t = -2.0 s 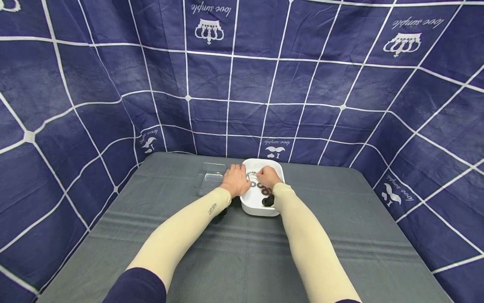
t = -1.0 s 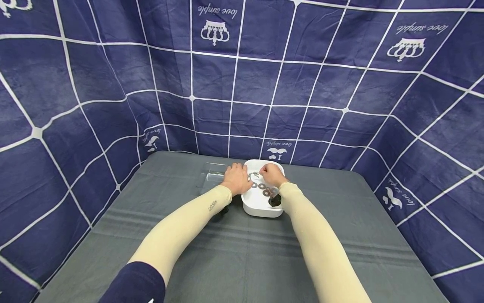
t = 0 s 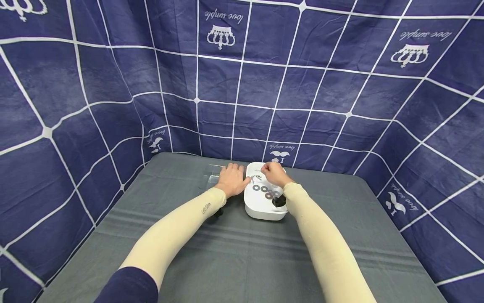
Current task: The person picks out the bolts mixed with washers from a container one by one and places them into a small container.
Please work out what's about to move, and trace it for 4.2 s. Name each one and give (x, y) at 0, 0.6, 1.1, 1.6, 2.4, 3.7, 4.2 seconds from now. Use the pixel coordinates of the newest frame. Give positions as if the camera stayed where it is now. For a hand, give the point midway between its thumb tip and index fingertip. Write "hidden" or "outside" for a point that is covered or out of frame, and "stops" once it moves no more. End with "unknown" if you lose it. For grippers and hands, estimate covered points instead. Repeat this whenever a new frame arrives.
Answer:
small silver bolt: (259, 171) (252, 166) (244, 163) (236, 164) (228, 166) (218, 170) (217, 174)
left hand: (242, 175) (230, 171) (219, 170) (208, 170) (203, 171) (206, 174) (207, 175)
right hand: (261, 172) (254, 167) (247, 165) (239, 166) (231, 167) (219, 171) (217, 173)

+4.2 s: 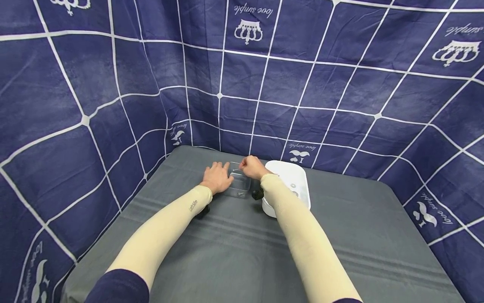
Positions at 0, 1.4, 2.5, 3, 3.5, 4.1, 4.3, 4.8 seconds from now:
left hand: (226, 170) (228, 171) (250, 167) (261, 169) (267, 169) (270, 171) stops
right hand: (237, 170) (263, 165) (273, 165) (281, 165) (287, 166) (298, 169) stops

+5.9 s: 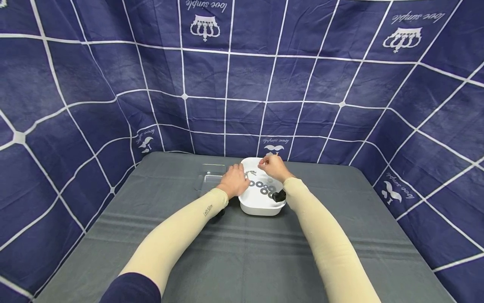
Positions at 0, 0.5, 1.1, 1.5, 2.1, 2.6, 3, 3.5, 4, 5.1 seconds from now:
right hand: (257, 166) (253, 168) (252, 171) (253, 173) (254, 176) (254, 177) (255, 177) (255, 178) (256, 178) (254, 172)

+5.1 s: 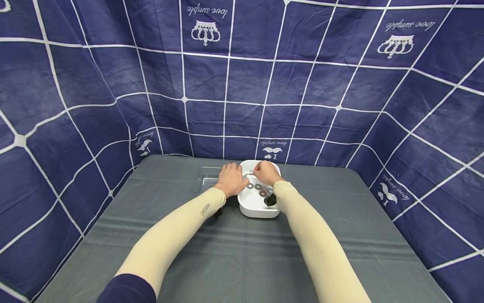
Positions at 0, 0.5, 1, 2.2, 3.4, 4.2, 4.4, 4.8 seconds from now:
small silver bolt: (252, 172) (247, 169) (239, 164) (220, 165) (213, 166) (209, 169) (208, 170) (207, 185)
left hand: (240, 175) (231, 170) (216, 168) (198, 172) stops
right hand: (253, 174) (249, 171) (241, 167) (222, 168) (213, 168) (209, 171) stops

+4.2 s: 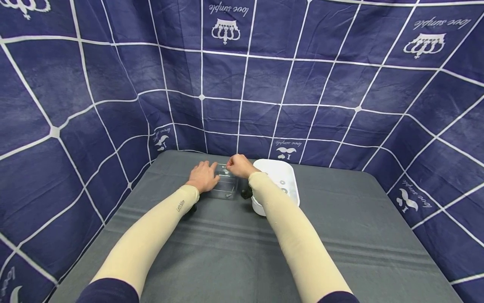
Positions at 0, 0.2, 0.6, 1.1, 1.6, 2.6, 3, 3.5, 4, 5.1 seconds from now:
small silver bolt: (225, 167) (224, 168) (223, 183) stops
left hand: (213, 170) (213, 170) (213, 170) (213, 170) (213, 170) (229, 166) (234, 166) (239, 167) (246, 167) (258, 169)
right hand: (224, 169) (224, 169) (223, 170) (227, 170) (232, 169) (245, 167) (249, 167) (254, 167) (262, 167) (277, 169)

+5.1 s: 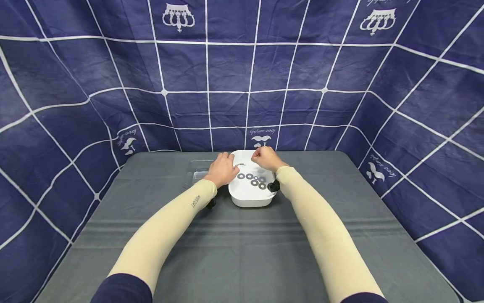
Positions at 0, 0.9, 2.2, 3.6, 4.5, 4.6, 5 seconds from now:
right hand: (250, 160) (249, 159) (241, 162) (241, 166) stops

